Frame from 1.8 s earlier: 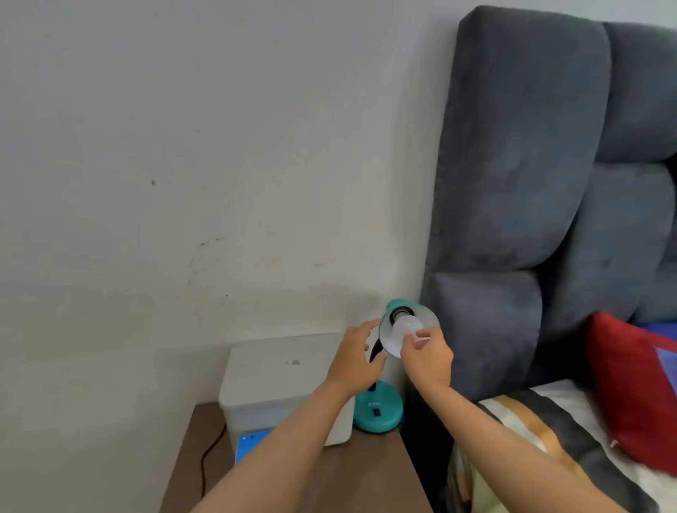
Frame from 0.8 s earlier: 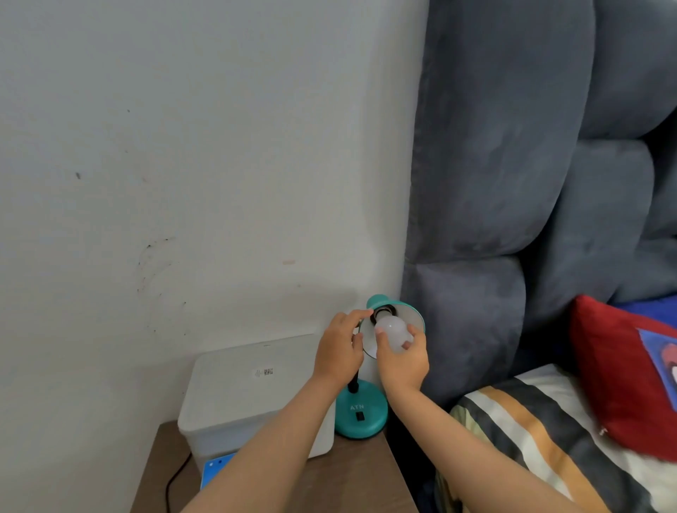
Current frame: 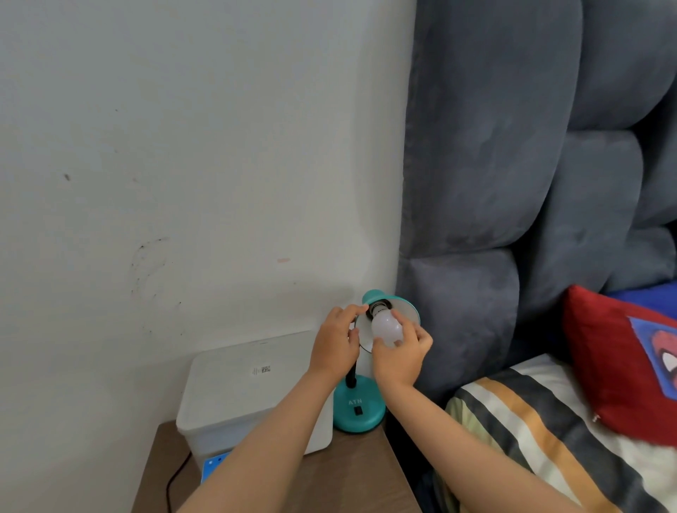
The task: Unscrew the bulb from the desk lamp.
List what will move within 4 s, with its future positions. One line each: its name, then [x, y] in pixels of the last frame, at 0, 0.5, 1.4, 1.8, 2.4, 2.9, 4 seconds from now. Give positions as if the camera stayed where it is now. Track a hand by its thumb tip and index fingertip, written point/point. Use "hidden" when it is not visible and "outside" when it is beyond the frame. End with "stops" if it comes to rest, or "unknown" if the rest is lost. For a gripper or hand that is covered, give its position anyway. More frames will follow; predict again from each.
right hand: [375, 338]/[393, 311] [375, 329]/[405, 321] [384, 322]/[411, 328] [378, 323]/[412, 323] [377, 343]/[400, 317] [374, 332]/[401, 324] [378, 329]/[402, 317]

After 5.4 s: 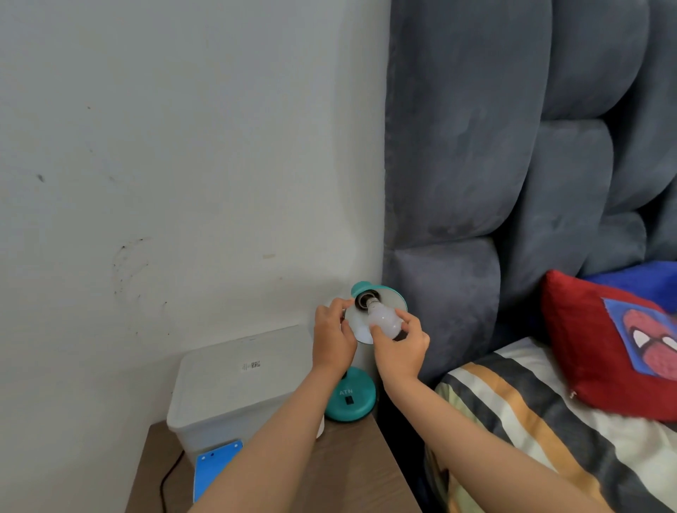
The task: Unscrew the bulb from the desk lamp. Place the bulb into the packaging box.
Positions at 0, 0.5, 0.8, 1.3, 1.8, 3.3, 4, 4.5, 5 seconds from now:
white light bulb: [383, 319] [373, 350] [331, 413] [290, 485] [283, 485] stops
white light bulb: hidden hidden hidden hidden hidden [210, 481] [210, 479] [212, 471] [251, 463]
blue and white bulb box: [214, 471] [214, 471] [214, 471] [220, 495] [220, 492] [217, 499] stops
left hand: [342, 321]/[354, 302] [307, 366]/[298, 341] [246, 449]/[240, 426] [223, 493]/[197, 472] [226, 487]/[205, 469] [212, 487]/[192, 445] [215, 508]/[192, 450] [216, 507]/[191, 450] [217, 504]/[189, 462]
right hand: [372, 326]/[395, 310] [360, 358]/[384, 343] [312, 432]/[336, 417] [272, 501]/[295, 487] [254, 479]/[261, 459] [241, 494]/[238, 474] [205, 493]/[220, 459] [203, 479]/[218, 441] [255, 426]/[249, 416]

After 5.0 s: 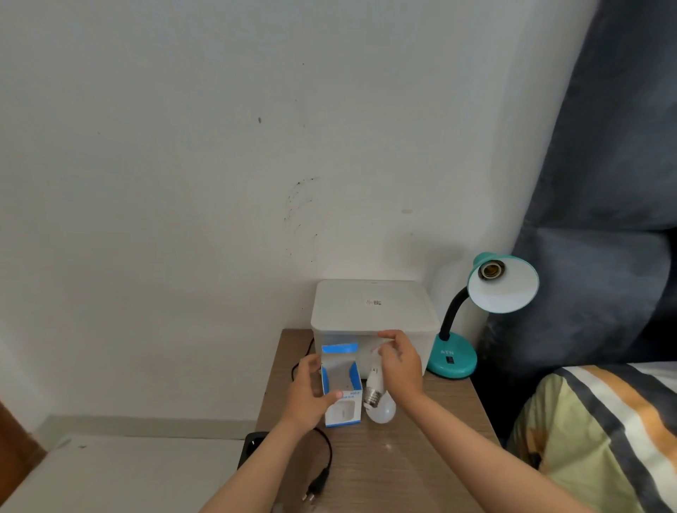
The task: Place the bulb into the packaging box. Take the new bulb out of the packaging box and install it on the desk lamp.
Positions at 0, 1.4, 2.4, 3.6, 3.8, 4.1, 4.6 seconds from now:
white light bulb: [378, 370] [381, 428] [494, 337] [504, 284] [511, 283] stops
blue and white bulb box: [342, 392] [341, 394] [331, 367] stops
left hand: [341, 393]/[323, 357] [340, 394]/[336, 375] [411, 335]/[403, 305] [472, 274]/[495, 258] stops
right hand: [382, 346]/[377, 336] [352, 377]/[353, 379] [480, 340]/[499, 323] [485, 292]/[507, 270] [495, 281]/[523, 275] [498, 287]/[521, 286] [501, 284]/[523, 286]

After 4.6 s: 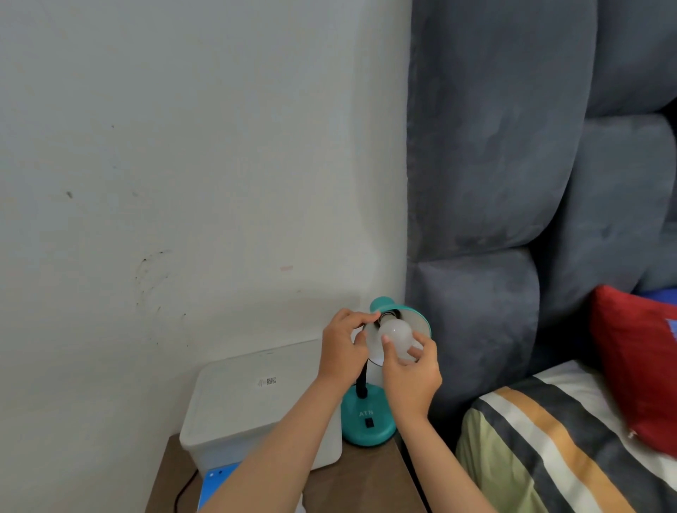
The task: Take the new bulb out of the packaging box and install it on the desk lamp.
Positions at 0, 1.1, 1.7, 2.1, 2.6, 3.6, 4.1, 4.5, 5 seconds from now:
left hand: [362, 331]/[380, 313] [362, 332]/[379, 314] [363, 333]/[378, 317] [362, 334]/[378, 318] [361, 335]/[378, 318] [363, 334]/[378, 318] [364, 334]/[380, 317] [364, 334]/[381, 316] [365, 348]/[364, 319]
right hand: [388, 337]/[412, 331] [383, 340]/[411, 332] [380, 352]/[405, 325] [377, 350]/[405, 324] [380, 350]/[408, 326] [378, 348]/[405, 330] [380, 350]/[404, 328] [381, 345]/[407, 326] [390, 358]/[406, 334]

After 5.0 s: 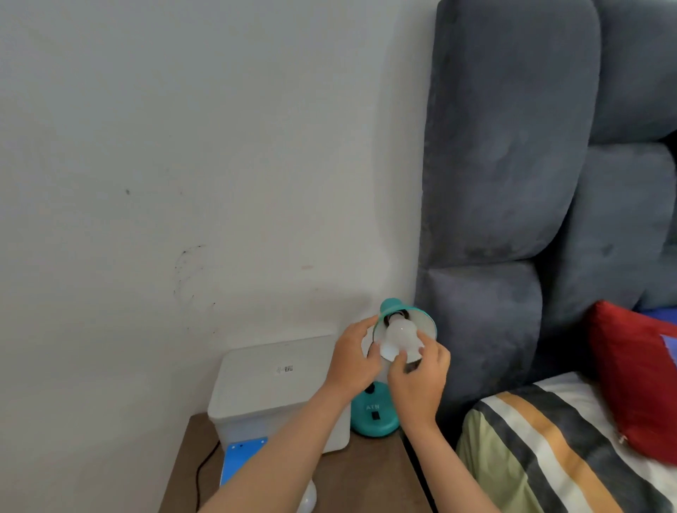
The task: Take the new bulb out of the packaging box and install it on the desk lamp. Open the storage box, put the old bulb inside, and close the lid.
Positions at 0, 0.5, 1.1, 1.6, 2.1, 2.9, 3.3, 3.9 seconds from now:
white light bulb: [307, 496] [307, 496] [307, 496] [307, 496] [307, 496] [307, 496] [293, 494] [309, 470]
white storage box lid: [278, 373] [281, 373] [280, 371] [277, 352] outside outside stops
left hand: [377, 341]/[378, 316] [267, 400]/[230, 376] [255, 403]/[220, 379] [245, 390]/[212, 360] outside outside [249, 461]/[224, 440] [246, 404]/[220, 400]
right hand: [399, 352]/[415, 332] [306, 394]/[332, 355] [298, 400]/[324, 363] [293, 387]/[326, 345] outside/[384, 495] outside outside/[301, 469] [291, 497]/[305, 458]

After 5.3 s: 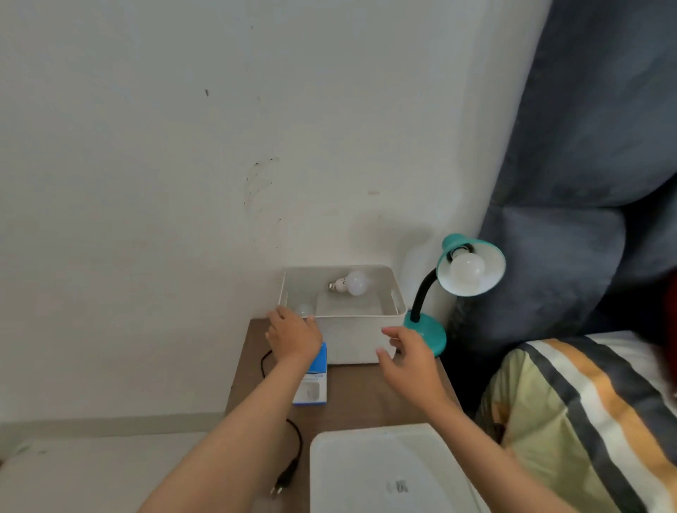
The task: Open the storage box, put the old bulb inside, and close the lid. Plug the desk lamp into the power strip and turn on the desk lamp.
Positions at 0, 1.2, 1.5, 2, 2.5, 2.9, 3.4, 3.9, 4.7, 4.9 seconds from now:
white storage box lid: [394, 487] [377, 358] [344, 292] stops
black plug with cord: [285, 478] [285, 478] [285, 478] [285, 478] [285, 478] [285, 478] [288, 478] [285, 488] [234, 433] [224, 447]
left hand: [310, 316]/[277, 308] [358, 391]/[319, 358] [325, 308]/[299, 305] [324, 296]/[303, 290] [317, 300]/[298, 286] [309, 304]/[286, 288] [250, 488]/[226, 451] outside/[218, 488] stops
right hand: [378, 351]/[381, 330] [430, 378]/[434, 357] [386, 298]/[380, 296] [377, 293]/[371, 288] [376, 298]/[370, 290] [361, 312]/[364, 300] [290, 464]/[288, 450] [281, 481]/[284, 471] [230, 433]/[241, 423] [220, 445]/[229, 427]

